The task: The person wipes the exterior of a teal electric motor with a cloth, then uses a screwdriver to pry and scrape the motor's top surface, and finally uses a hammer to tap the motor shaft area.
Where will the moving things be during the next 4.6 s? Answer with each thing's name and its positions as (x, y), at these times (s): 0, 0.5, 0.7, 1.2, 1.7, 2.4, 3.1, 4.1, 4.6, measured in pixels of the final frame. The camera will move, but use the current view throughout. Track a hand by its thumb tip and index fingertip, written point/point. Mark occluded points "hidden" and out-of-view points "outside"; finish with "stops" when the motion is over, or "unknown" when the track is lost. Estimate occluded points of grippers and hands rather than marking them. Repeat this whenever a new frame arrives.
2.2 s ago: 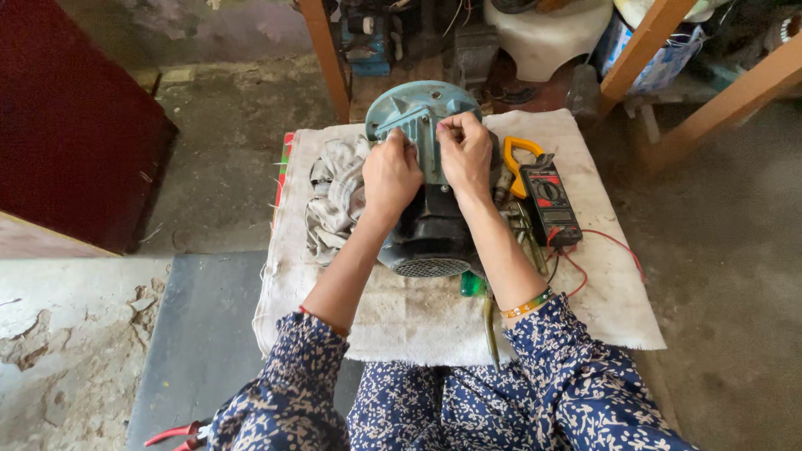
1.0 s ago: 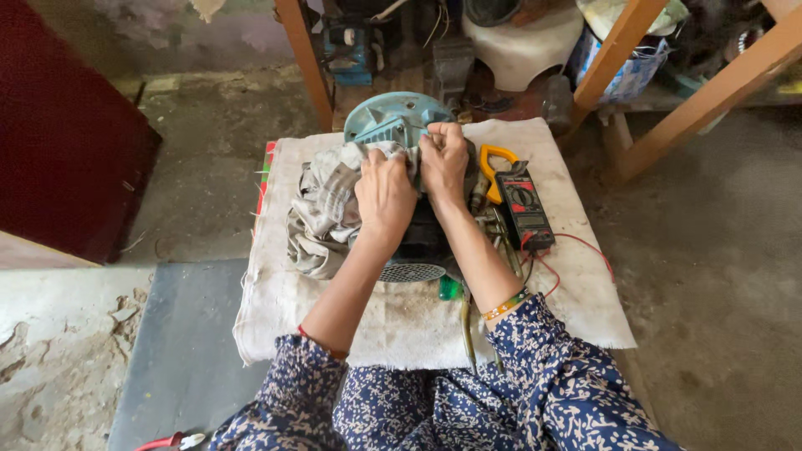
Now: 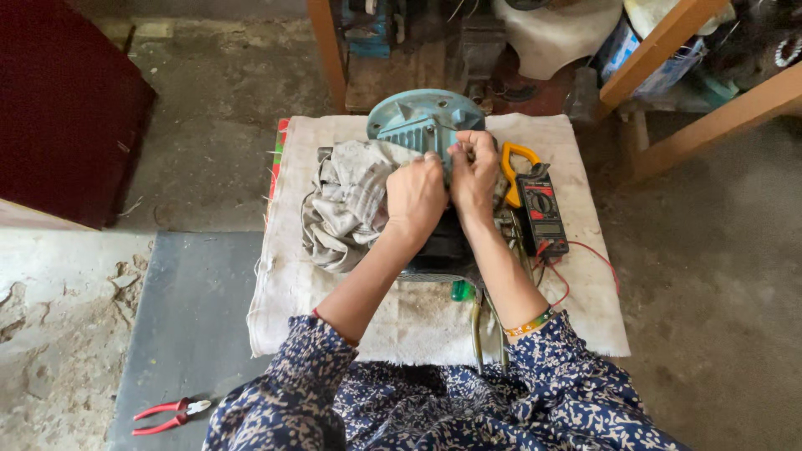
grey-white cleaning cloth: (348, 200) (348, 199) (347, 200) (346, 189) (326, 199) (329, 201) (348, 212) (321, 202) (330, 198)
left hand: (431, 172)/(430, 170) (435, 178)/(432, 174) (432, 176)/(426, 181) (345, 133)/(311, 118) (374, 178)/(366, 175) (391, 185)/(367, 149) (391, 172)/(377, 125) (373, 162)/(370, 154) (391, 155)/(389, 147)
right hand: (456, 147)/(460, 138) (455, 147)/(460, 140) (454, 145)/(461, 138) (453, 147)/(458, 141) (450, 146)/(454, 143) (450, 144)/(452, 143) (391, 159)/(408, 144) (410, 118)/(419, 121) (406, 122)/(416, 122)

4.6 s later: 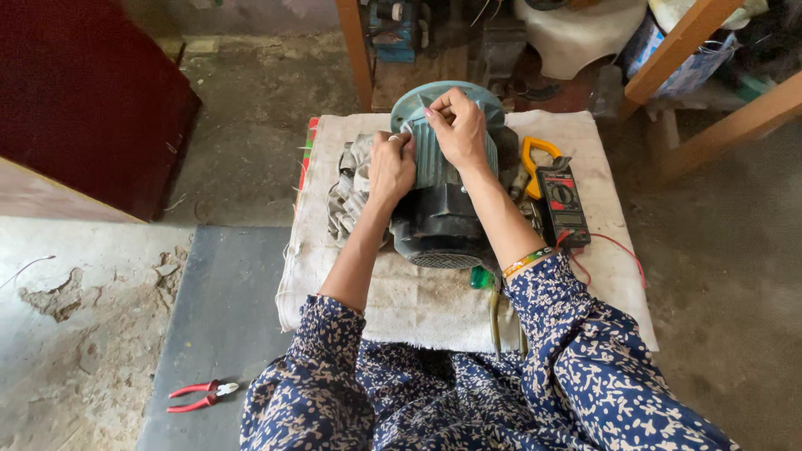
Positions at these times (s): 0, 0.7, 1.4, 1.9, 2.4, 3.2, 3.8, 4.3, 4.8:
left hand: (411, 143)/(409, 137) (406, 141)/(402, 137) (402, 168)/(407, 153) (401, 187)/(397, 162) (403, 183)/(404, 169) (408, 143)/(405, 125) (402, 173)/(407, 155) (397, 147)/(394, 126) (403, 153)/(402, 152)

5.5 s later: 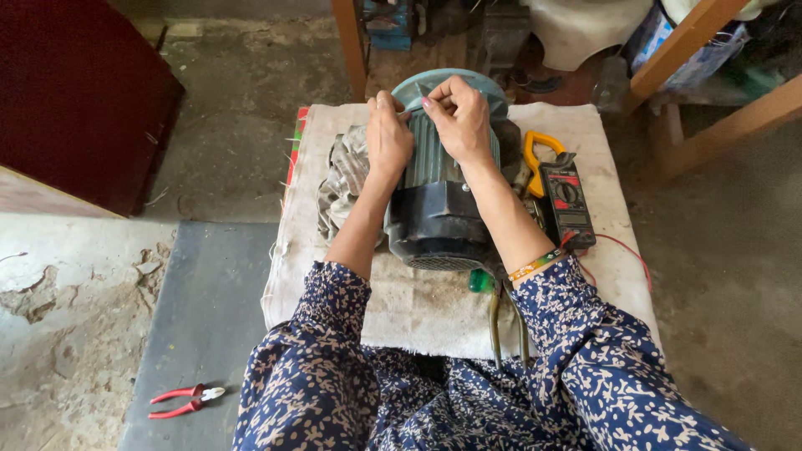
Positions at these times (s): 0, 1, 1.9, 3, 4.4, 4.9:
left hand: (400, 114)/(394, 107) (395, 133)/(396, 114) (416, 149)/(405, 141) (406, 146)/(412, 135) (405, 159)/(402, 121) (410, 124)/(413, 85)

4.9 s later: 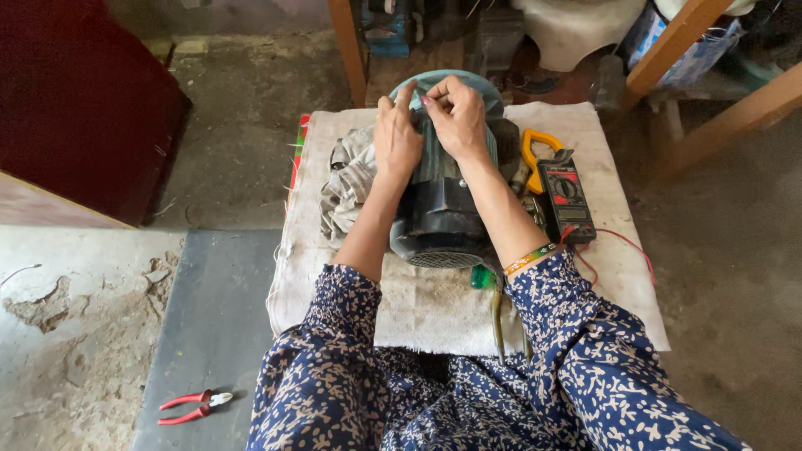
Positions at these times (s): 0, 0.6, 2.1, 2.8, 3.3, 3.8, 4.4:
left hand: (407, 129)/(409, 92) (404, 173)/(411, 153) (413, 161)/(417, 150) (412, 159)/(418, 149) (409, 141)/(413, 136) (408, 156)/(413, 149) (433, 114)/(434, 103)
right hand: (424, 98)/(433, 99) (424, 99)/(433, 101) (439, 89)/(444, 92) (435, 91)/(439, 95) (432, 91)/(437, 96) (433, 91)/(438, 94) (434, 101)/(445, 99)

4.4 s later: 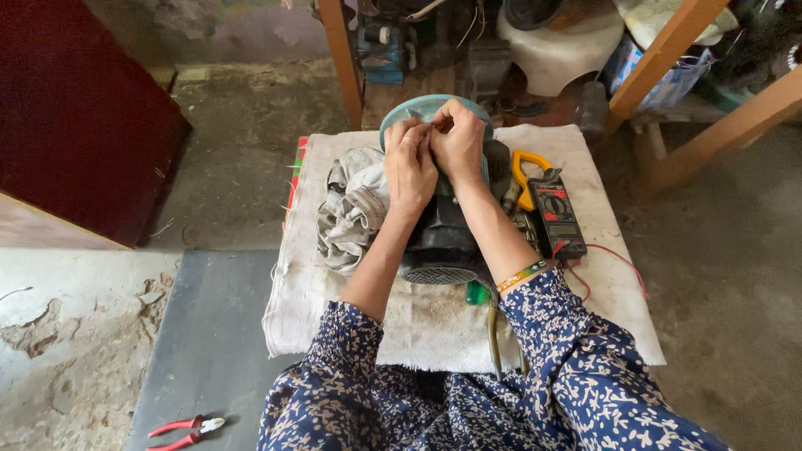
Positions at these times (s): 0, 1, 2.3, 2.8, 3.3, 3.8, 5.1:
grey-white cleaning cloth: (353, 207) (353, 204) (356, 186) (473, 92) (585, 107) (551, 137) (545, 143)
left hand: (427, 134)/(428, 123) (440, 130)/(428, 138) (349, 72)/(378, 98) outside/(437, 13) (415, 160)/(401, 132) (444, 99)/(443, 100) (405, 145)/(403, 130)
right hand: (428, 122)/(438, 120) (435, 115)/(446, 96) (393, 136)/(393, 117) (535, 9)/outside (611, 30)/(643, 1) (454, 130)/(471, 84) (447, 182)/(445, 175)

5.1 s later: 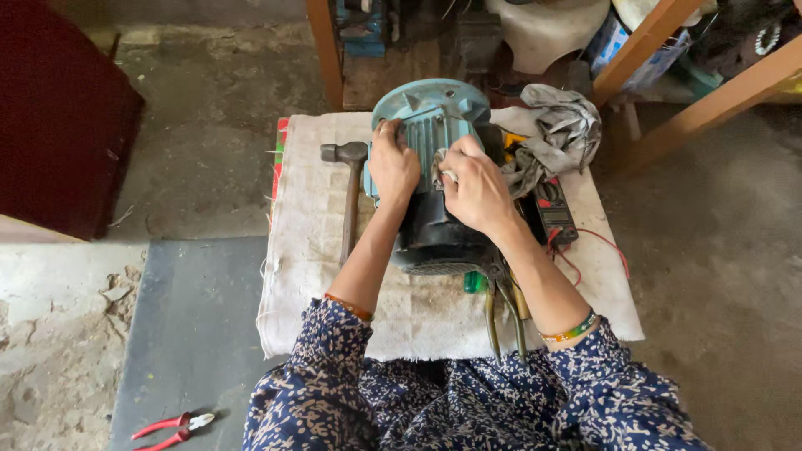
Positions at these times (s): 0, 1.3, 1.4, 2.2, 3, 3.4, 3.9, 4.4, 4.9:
grey-white cleaning cloth: (549, 138) (548, 131) (551, 132) (555, 127) (555, 128) (552, 128) (546, 128) (561, 132) (569, 128)
left hand: (400, 135)/(398, 118) (388, 127)/(391, 119) (388, 127)/(391, 119) (389, 126)/(392, 121) (387, 127)/(392, 122) (386, 126)/(390, 120) (387, 124)/(390, 120) (384, 117)/(387, 117) (452, 137)/(397, 100)
right hand: (447, 176)/(445, 169) (419, 119)/(418, 113) (417, 125)/(417, 119) (442, 100)/(445, 75) (432, 109)/(436, 93) (417, 106)/(420, 99) (406, 118)/(408, 108) (420, 155)/(422, 149) (483, 115)/(490, 102)

